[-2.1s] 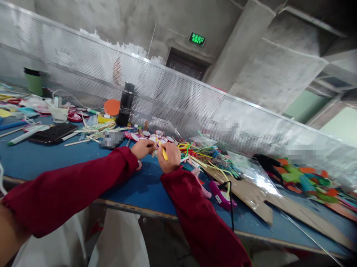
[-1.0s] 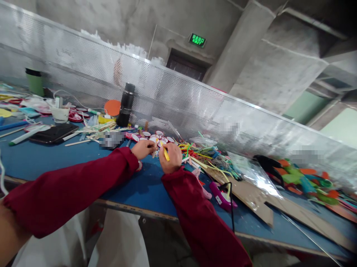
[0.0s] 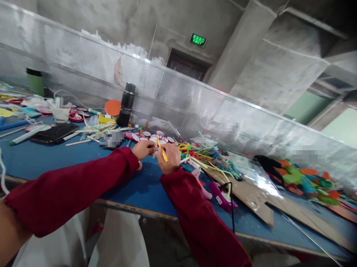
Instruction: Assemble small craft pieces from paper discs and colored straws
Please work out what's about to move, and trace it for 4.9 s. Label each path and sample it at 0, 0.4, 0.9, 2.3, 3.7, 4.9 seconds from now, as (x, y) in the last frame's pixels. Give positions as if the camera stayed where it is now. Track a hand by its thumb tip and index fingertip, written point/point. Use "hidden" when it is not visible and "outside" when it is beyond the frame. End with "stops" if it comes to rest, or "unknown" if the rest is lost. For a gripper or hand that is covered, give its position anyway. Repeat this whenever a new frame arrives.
yellow pen-shaped craft tool: (163, 152) (165, 151) (162, 153) (166, 151) (169, 151) (185, 148)
left hand: (157, 149)/(152, 152) (157, 149)/(152, 152) (155, 150)/(153, 152) (157, 150)/(153, 153) (164, 155)/(160, 157) (160, 151)/(158, 151)
right hand: (160, 148)/(161, 148) (162, 147)/(162, 148) (160, 148)/(160, 149) (164, 146)/(163, 147) (162, 146)/(162, 148) (184, 143)/(182, 146)

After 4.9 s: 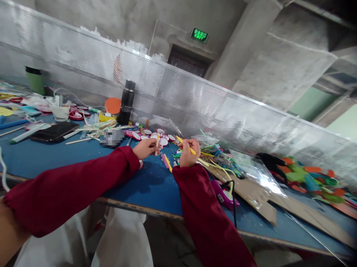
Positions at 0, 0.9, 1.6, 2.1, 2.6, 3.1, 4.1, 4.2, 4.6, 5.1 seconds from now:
yellow pen-shaped craft tool: (186, 145) (180, 149) (184, 151) (172, 157) stops
short pale craft stick: (157, 145) (159, 151) (160, 154) stops
left hand: (160, 149)/(159, 149) (164, 157)/(160, 154) (165, 159)/(161, 157) stops
right hand: (185, 140)/(183, 143) (178, 143)/(177, 147) (183, 145)/(183, 147) (170, 153)/(171, 158) stops

